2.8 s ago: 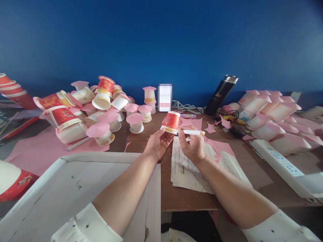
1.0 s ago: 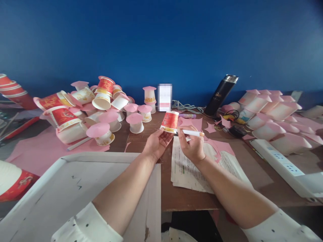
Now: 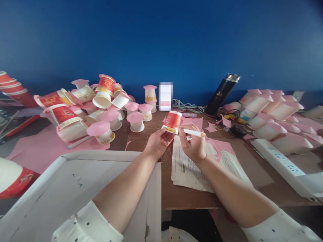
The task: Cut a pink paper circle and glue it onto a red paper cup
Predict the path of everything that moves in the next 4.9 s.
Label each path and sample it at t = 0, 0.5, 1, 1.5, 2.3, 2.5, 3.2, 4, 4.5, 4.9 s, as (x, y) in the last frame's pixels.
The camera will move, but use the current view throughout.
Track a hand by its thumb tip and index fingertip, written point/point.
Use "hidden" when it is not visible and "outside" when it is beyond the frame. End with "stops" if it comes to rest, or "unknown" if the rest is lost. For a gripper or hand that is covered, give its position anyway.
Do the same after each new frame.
right hand: (181, 130)/(178, 128) (180, 130)/(178, 129) (179, 130)/(176, 128) (181, 130)/(178, 129) (179, 131)/(177, 131) (181, 130)/(178, 129) (180, 131)/(177, 129) (178, 133)/(174, 130) stops

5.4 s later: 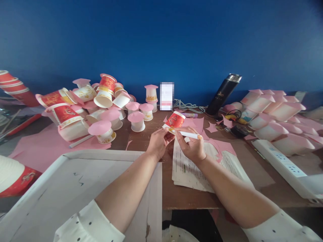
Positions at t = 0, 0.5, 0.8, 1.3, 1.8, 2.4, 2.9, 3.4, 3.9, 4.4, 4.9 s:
red paper cup: (175, 122) (175, 122) (175, 122) (174, 122) (178, 124) (184, 124) (180, 125) (169, 120) (172, 119) stops
white pen with orange end: (188, 134) (189, 135) (188, 135) (191, 135) (192, 124) (194, 122) (191, 123) (195, 141) (192, 140) stops
left hand: (168, 128)/(170, 128) (169, 128)/(171, 128) (169, 128)/(171, 128) (167, 128)/(169, 127) (168, 127)/(167, 127) (181, 133)/(180, 132) (184, 136)/(182, 132) (176, 131)/(172, 130) (179, 132)/(179, 129) (180, 132)/(179, 129) (181, 134)/(181, 130)
right hand: (178, 133)/(175, 130) (178, 132)/(175, 129) (178, 133)/(174, 129) (179, 132)/(176, 128) (189, 120)/(186, 118) (192, 119)/(190, 118) (190, 119)/(185, 118) (184, 133)/(179, 129) (181, 133)/(177, 130) stops

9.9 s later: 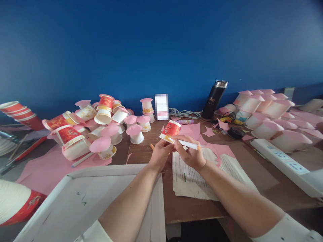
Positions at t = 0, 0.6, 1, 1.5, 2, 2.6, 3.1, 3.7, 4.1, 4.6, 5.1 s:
red paper cup: (171, 131) (169, 131) (168, 131) (168, 131) (166, 130) (174, 131) (180, 136) (165, 134) (162, 135) (162, 136) (168, 137)
white pen with orange end: (187, 144) (193, 142) (190, 143) (191, 142) (194, 141) (200, 128) (196, 129) (189, 132) (186, 140) (186, 140) (190, 138)
left hand: (176, 145)/(177, 139) (176, 143)/(174, 139) (175, 143)/(174, 139) (174, 143)/(173, 139) (166, 135)/(167, 136) (178, 141)/(179, 140) (181, 143)/(182, 135) (155, 131)/(163, 128) (151, 130)/(159, 129) (152, 130)/(161, 129) (158, 133)/(166, 130)
right hand: (176, 142)/(172, 139) (180, 139)/(176, 137) (178, 140)/(175, 139) (179, 139)/(176, 137) (183, 136)/(180, 128) (196, 125)/(195, 117) (191, 126)/(191, 120) (182, 132)/(185, 122) (180, 137)/(178, 127) (179, 140)/(176, 129) (181, 137)/(178, 130)

